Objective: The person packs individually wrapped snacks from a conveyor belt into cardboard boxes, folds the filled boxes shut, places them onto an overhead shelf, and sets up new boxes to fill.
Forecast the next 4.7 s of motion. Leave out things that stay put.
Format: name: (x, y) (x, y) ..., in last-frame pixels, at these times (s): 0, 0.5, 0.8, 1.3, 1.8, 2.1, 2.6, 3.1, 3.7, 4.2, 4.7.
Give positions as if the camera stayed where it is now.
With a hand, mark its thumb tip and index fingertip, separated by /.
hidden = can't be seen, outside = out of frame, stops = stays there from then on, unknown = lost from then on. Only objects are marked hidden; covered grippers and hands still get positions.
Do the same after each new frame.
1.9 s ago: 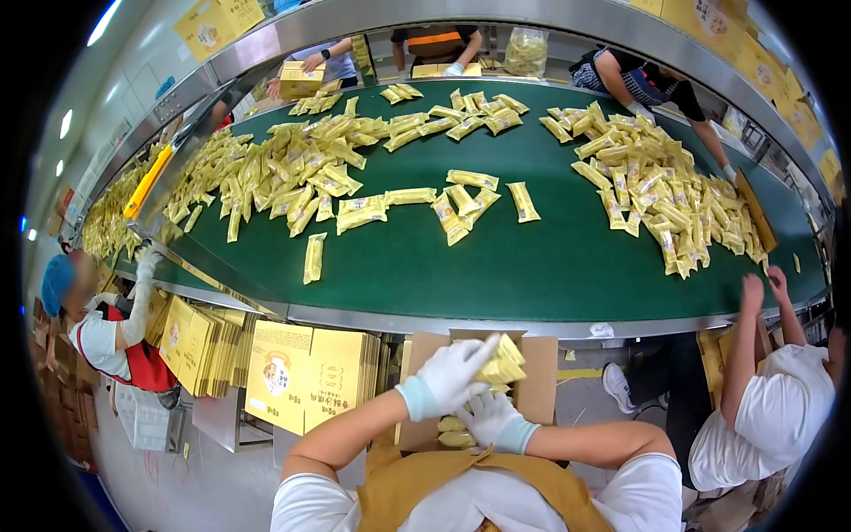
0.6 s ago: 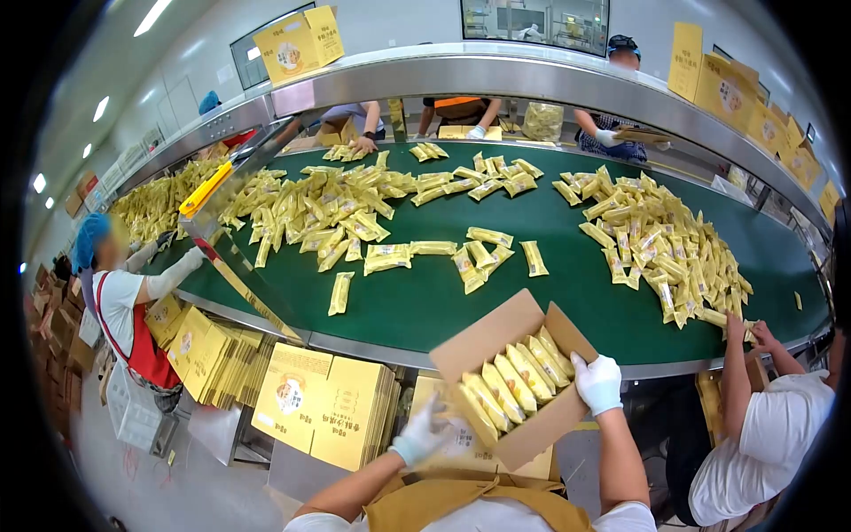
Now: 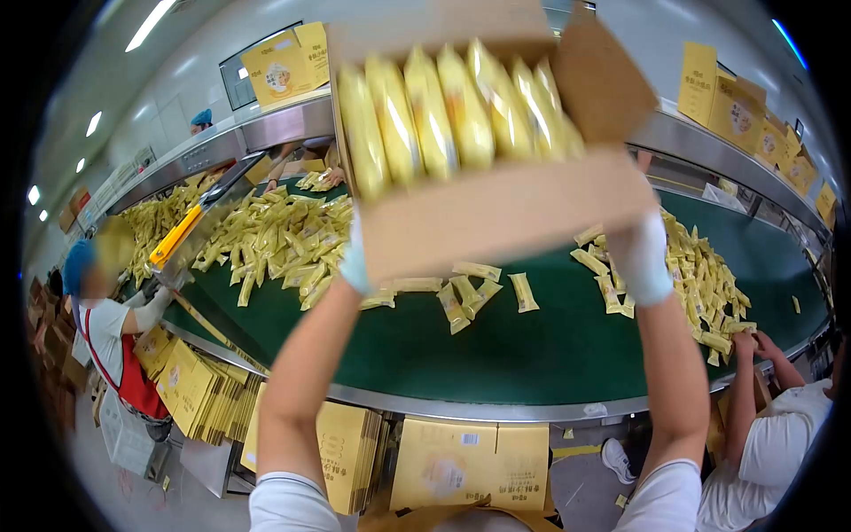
yellow cardboard snack box: (485, 146) (432, 64) (507, 36) stops
yellow cardboard snack box: (471, 463) (471, 463) (471, 463) (473, 464) (503, 471) (639, 444) (652, 352) (629, 295) (594, 269) (593, 259) (487, 245)
heap of yellow wrapped snacks: (632, 263) (632, 263) (632, 263) (632, 263) (632, 263) (632, 263) (640, 267) (623, 267) (553, 271) (482, 296) (454, 295)
left hand: (427, 219)/(414, 181) (400, 80)/(388, 69) (436, 320)/(440, 302) (427, 448)/(399, 434) (457, 442)/(444, 413) (512, 439)/(523, 408) (539, 424)/(556, 391) (555, 417)/(568, 386) (562, 404)/(567, 372) (549, 396)/(558, 360) (521, 385)/(525, 354)
right hand: (630, 191)/(600, 156) (493, 85)/(518, 65) (535, 281)/(532, 271) (532, 455)/(551, 448) (563, 495)/(561, 476) (668, 478)/(664, 469) (672, 374)/(673, 370) (656, 299)/(656, 293) (604, 315)/(603, 300) (604, 296)/(607, 289) (518, 281)/(517, 271)

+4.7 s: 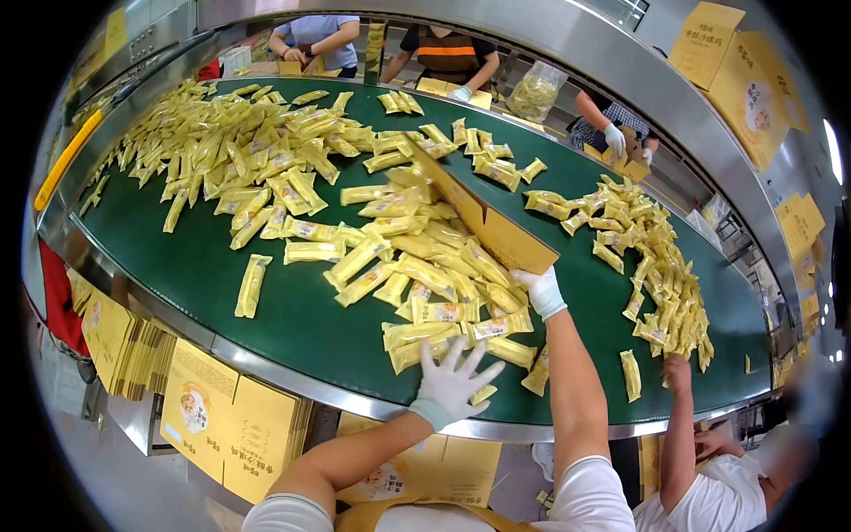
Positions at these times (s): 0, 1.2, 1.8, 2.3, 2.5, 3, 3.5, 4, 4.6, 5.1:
yellow cardboard snack box: (481, 213) (545, 341) outside outside outside outside outside (473, 519) (430, 503) (431, 522)
heap of yellow wrapped snacks: (425, 266) (396, 312) stops
left hand: (488, 401)/(501, 367) (437, 429)/(441, 393) outside outside outside (410, 531)/(392, 520) outside/(454, 512) outside/(427, 460) (387, 465)/(383, 454) (372, 482)/(374, 466)
right hand: (511, 271)/(511, 257) (535, 412)/(544, 399) (569, 481)/(569, 454) (570, 494)/(579, 468) (545, 502)/(558, 485) outside/(462, 520) (462, 527)/(523, 478) (531, 476)/(524, 456) (461, 524)/(506, 491) (479, 516)/(502, 487)

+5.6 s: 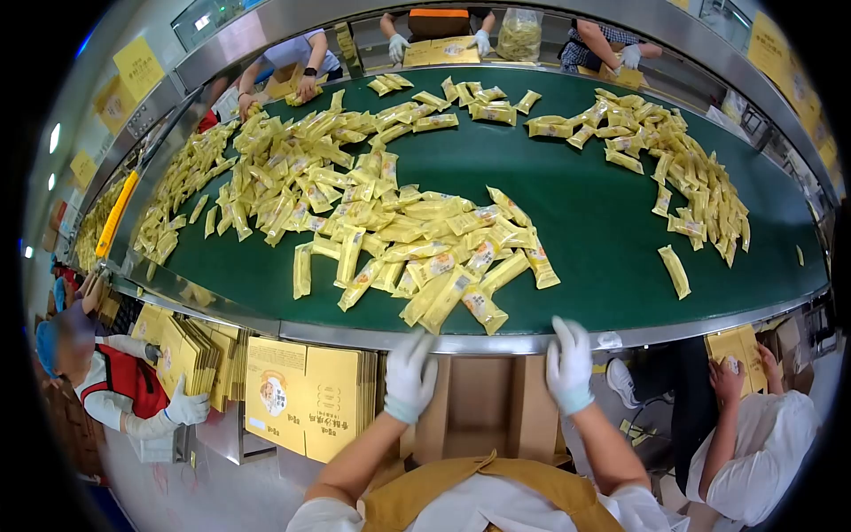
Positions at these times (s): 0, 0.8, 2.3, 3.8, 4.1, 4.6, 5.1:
bunch of yellow wrapped snacks: hidden (441, 307) (443, 300) (498, 327) (496, 327) (463, 293) (462, 301)
bunch of yellow wrapped snacks: hidden (541, 275) (534, 302) (547, 269) (547, 248) (550, 252) (543, 282)
left hand: (435, 362)/(428, 333) (447, 329)/(446, 294) (444, 325)/(432, 281) (485, 325)/(501, 317) (483, 319)/(490, 315) (452, 297)/(454, 285) (461, 324)/(464, 283)
right hand: (552, 347)/(554, 321) (524, 275)/(525, 255) (375, 531)/(355, 501) (537, 290)/(541, 273) (555, 254)/(555, 243) (557, 258)/(557, 250) (538, 287)/(541, 268)

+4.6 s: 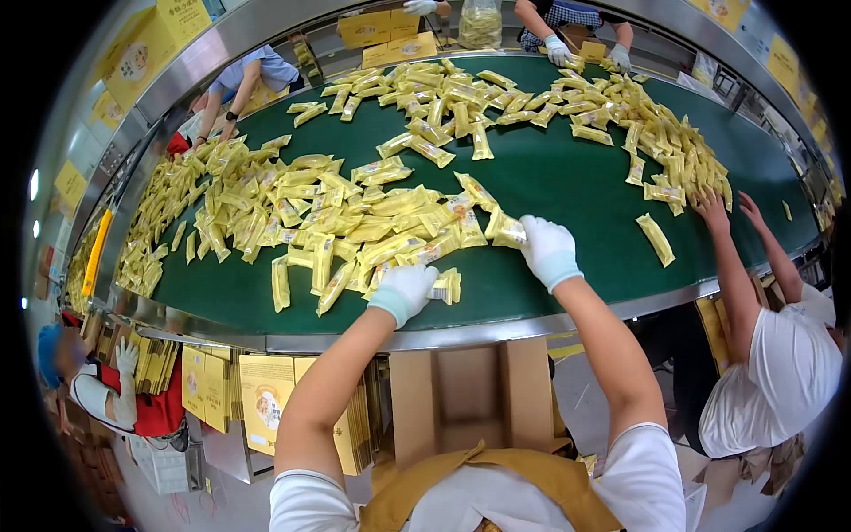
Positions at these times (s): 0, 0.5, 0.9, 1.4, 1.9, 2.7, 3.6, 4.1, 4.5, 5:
bunch of yellow wrapped snacks: (436, 286) (437, 295) (432, 302) (446, 256) (440, 282) (386, 329) (471, 371) (478, 372) (468, 372) (468, 372)
bunch of yellow wrapped snacks: (516, 234) (512, 265) (516, 274) (539, 255) (512, 281) (471, 410) (460, 427) (466, 427) (472, 418) (472, 418)
bunch of yellow wrapped snacks: hidden hidden hidden hidden hidden hidden hidden hidden (341, 277) (376, 278)
bunch of yellow wrapped snacks: hidden hidden hidden hidden hidden hidden hidden hidden (452, 213) (473, 235)
left hand: (426, 292)/(427, 279) (438, 318)/(436, 276) (441, 334)/(436, 272) (459, 290)/(436, 242) (450, 316)/(440, 259) (347, 339)/(395, 290) (482, 385)/(488, 345) (471, 397)/(480, 369) (382, 266)/(342, 240) (424, 297)/(412, 249)
right hand: (528, 240)/(527, 231) (512, 271)/(512, 252) (501, 301)/(520, 259) (520, 258)/(552, 251) (512, 312)/(516, 258) (500, 432)/(462, 378) (465, 450)/(457, 415) (479, 448)/(472, 422) (445, 244)/(440, 206) (467, 260)/(463, 223)

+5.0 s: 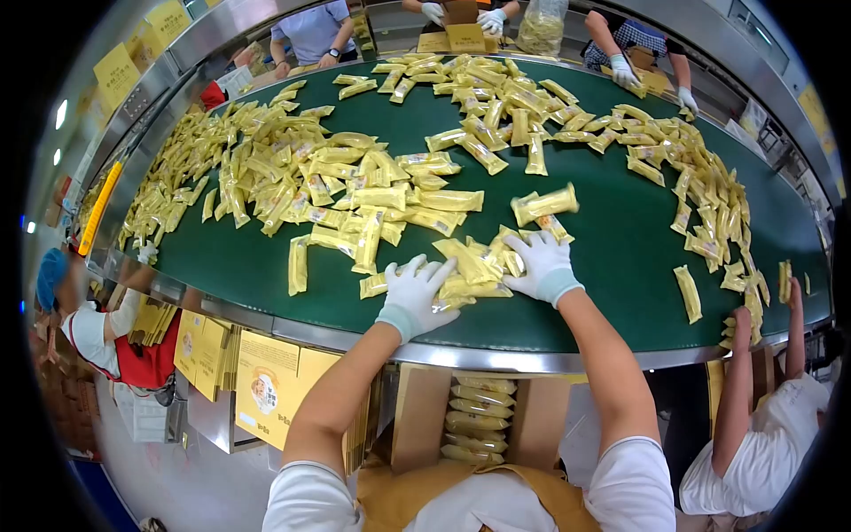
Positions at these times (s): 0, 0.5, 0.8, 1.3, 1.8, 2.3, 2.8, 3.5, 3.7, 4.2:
bunch of yellow wrapped snacks: (406, 283) (392, 280) (437, 292) (413, 280) (450, 317) (430, 313) (374, 264) (414, 285) (410, 291) (448, 395)
bunch of yellow wrapped snacks: (516, 257) (572, 303) (573, 300) (478, 298) (537, 297) (525, 310) (495, 300) (530, 315) (537, 305) (478, 425)
left hand: (453, 312)/(451, 260) (396, 294)/(388, 262) (440, 300)/(444, 272) (412, 299)/(408, 272) (441, 323)/(448, 306) (441, 345)/(426, 282) (399, 267)/(370, 240) (429, 316)/(401, 249) (426, 319)/(391, 252) (437, 441)/(459, 327)
right hand: (505, 281)/(508, 241) (572, 312)/(581, 285) (563, 307)/(590, 300) (494, 326)/(499, 298) (553, 305)/(549, 294) (527, 345)/(537, 291) (497, 335)/(502, 286) (526, 350)/(540, 283) (529, 348)/(554, 275) (478, 456)/(463, 418)

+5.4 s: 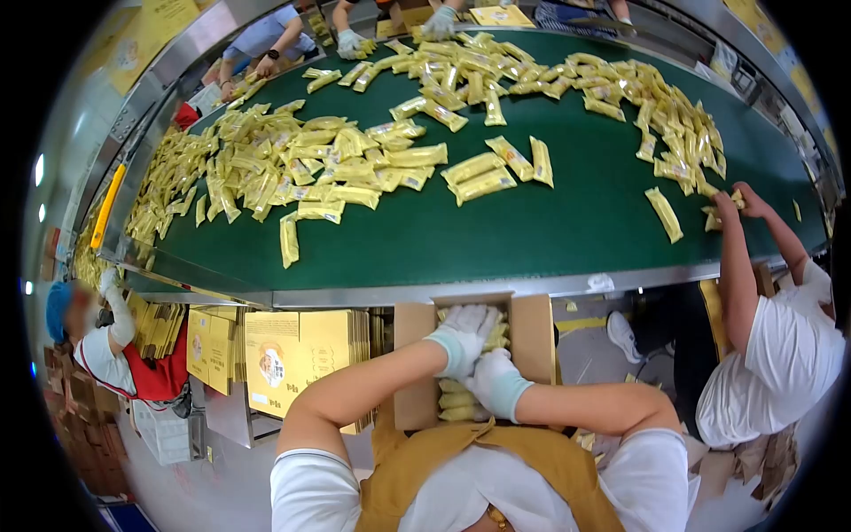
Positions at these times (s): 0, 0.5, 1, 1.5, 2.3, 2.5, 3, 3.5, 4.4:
bunch of yellow wrapped snacks: (465, 396) (475, 381) (475, 381) (475, 381) (475, 381) (475, 381) (475, 381) (475, 381) hidden
bunch of yellow wrapped snacks: hidden (329, 197) (397, 223) (377, 217) (408, 260) (401, 257) (394, 250) (394, 265) (431, 296)
bunch of yellow wrapped snacks: (524, 160) (521, 151) (501, 177) (548, 200) (510, 194) (511, 181) (513, 234) (513, 250) (459, 396)
left hand: (474, 364)/(488, 310) (346, 196)/(334, 191) (424, 239)/(413, 212) (377, 232)/(368, 210) (406, 277)/(409, 251) (400, 276)/(398, 248) (401, 266)/(389, 242) (402, 284)/(389, 242) (435, 331)/(415, 262)
right hand: (474, 415)/(467, 375) (520, 185)/(523, 160) (472, 214)/(478, 187) (554, 218)/(568, 196) (517, 212)/(525, 195) (523, 205)/(522, 186) (525, 238)/(519, 220) (522, 277)/(511, 224) (468, 410)/(449, 371)

